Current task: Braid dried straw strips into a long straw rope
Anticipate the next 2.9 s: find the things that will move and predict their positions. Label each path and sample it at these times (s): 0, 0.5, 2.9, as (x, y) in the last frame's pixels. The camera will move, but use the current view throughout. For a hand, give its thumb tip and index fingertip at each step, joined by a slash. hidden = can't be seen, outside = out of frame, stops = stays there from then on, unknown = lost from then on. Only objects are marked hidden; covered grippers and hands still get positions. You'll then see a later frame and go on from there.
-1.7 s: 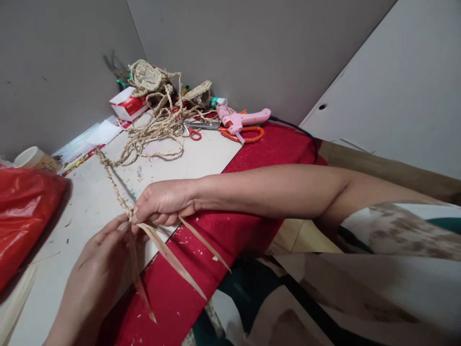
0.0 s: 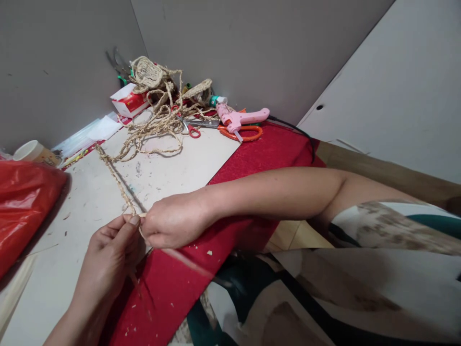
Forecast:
left hand: (141, 218)/(139, 230) (143, 216)/(143, 220) (142, 222)/(142, 224)
right hand: (156, 248)/(169, 253) (132, 214)/(147, 220) (144, 225)/(156, 234)

